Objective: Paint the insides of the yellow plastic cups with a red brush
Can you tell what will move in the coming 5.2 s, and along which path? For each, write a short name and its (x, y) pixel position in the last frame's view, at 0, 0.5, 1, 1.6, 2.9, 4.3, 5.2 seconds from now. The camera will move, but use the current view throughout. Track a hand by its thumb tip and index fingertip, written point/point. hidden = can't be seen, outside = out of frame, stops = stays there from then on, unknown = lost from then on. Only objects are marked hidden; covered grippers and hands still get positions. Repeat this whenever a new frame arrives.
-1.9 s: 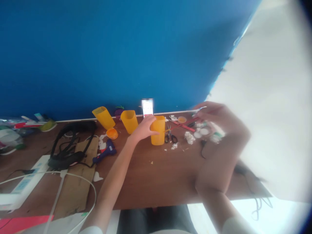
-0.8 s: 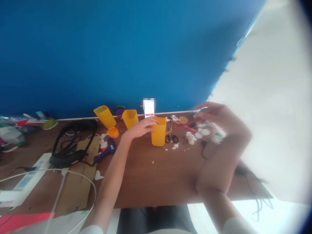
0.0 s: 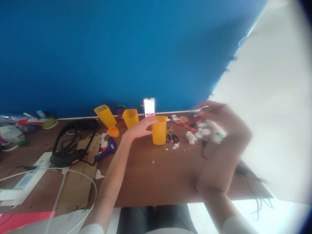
yellow plastic cup: (159, 131) (160, 130) (161, 128) (161, 128) (166, 130) stops
left hand: (154, 132)/(159, 123) (156, 133)/(159, 122) (154, 130)/(154, 130) (152, 130)/(156, 128) (168, 131)/(165, 130) (165, 136)/(166, 137) (169, 135)/(168, 133)
right hand: (199, 113)/(195, 109) (199, 113)/(196, 109) (199, 113)/(196, 110) (197, 113)/(194, 110) (193, 114)/(190, 114) (190, 116)/(189, 117) (191, 116)/(189, 117)

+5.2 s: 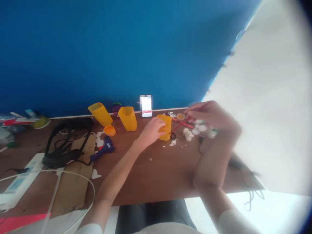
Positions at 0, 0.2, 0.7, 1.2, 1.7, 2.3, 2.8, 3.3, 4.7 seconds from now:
yellow plastic cup: (165, 128) (163, 127) (156, 131) (156, 136) (157, 137) (156, 138) stops
red paintbrush: (187, 118) (193, 112) (200, 110) (195, 122) (207, 124) (199, 136) (183, 133) (181, 131) (191, 122)
left hand: (165, 132)/(165, 131) (165, 130)/(164, 124) (159, 127)/(155, 126) (158, 132)/(160, 122) (161, 135)/(162, 124) (157, 140)/(162, 122) (157, 127)/(161, 121) (157, 133)/(159, 121) (162, 134)/(156, 134)
right hand: (187, 113)/(186, 114) (193, 107)/(191, 108) (206, 99)/(204, 102) (196, 113)/(194, 115) (211, 115)/(206, 107) (199, 125)/(192, 123) (175, 126)/(175, 133) (178, 120)/(177, 129) (187, 111)/(186, 122)

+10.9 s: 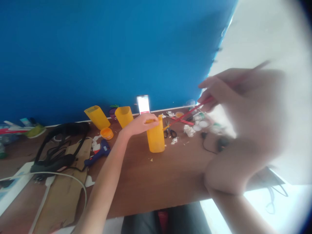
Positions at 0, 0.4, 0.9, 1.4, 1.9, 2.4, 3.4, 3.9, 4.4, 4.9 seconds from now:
red paintbrush: (212, 97) (209, 97) (202, 94) (201, 93) (202, 94) (201, 93) (201, 93) (201, 93) (204, 94) (193, 103)
left hand: (160, 123)/(159, 125) (157, 122)/(158, 123) (160, 130)/(161, 125) (162, 129)/(161, 128) (161, 130)/(161, 129) (159, 130)/(160, 128) (162, 131)/(158, 130) (161, 131)/(161, 128) (154, 131)/(156, 121) (151, 133)/(154, 119)
right hand: (209, 80)/(203, 96) (208, 79)/(200, 96) (202, 78)/(197, 94) (201, 76)/(194, 88) (203, 74)/(194, 91) (201, 76)/(194, 90) (201, 75)/(194, 95) (200, 77)/(194, 96) (209, 74)/(203, 97) (196, 89)/(195, 94)

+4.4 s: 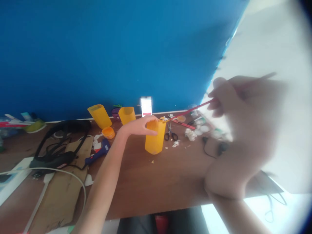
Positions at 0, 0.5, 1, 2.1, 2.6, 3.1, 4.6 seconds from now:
red paintbrush: (213, 100) (200, 108) (197, 104) (196, 105) (195, 109) (192, 108) (187, 114)
left hand: (157, 134)/(159, 123) (155, 135)/(157, 121) (157, 134)/(158, 123) (155, 122)/(158, 122) (152, 116)/(155, 120) unknown
right hand: (219, 81)/(212, 103) (204, 95)/(202, 99) (199, 93)/(200, 102) (198, 94)/(196, 107) (198, 98)/(196, 114) (193, 102)/(190, 114) (186, 109)/(185, 121)

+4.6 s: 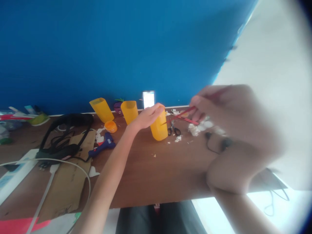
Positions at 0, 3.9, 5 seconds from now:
red paintbrush: (195, 107) (177, 116) (185, 106)
left hand: (164, 107)/(166, 111) (157, 104)/(168, 110) (156, 104)/(162, 106)
right hand: (194, 101)/(192, 114) (167, 115)/(175, 125) (181, 101)/(185, 115)

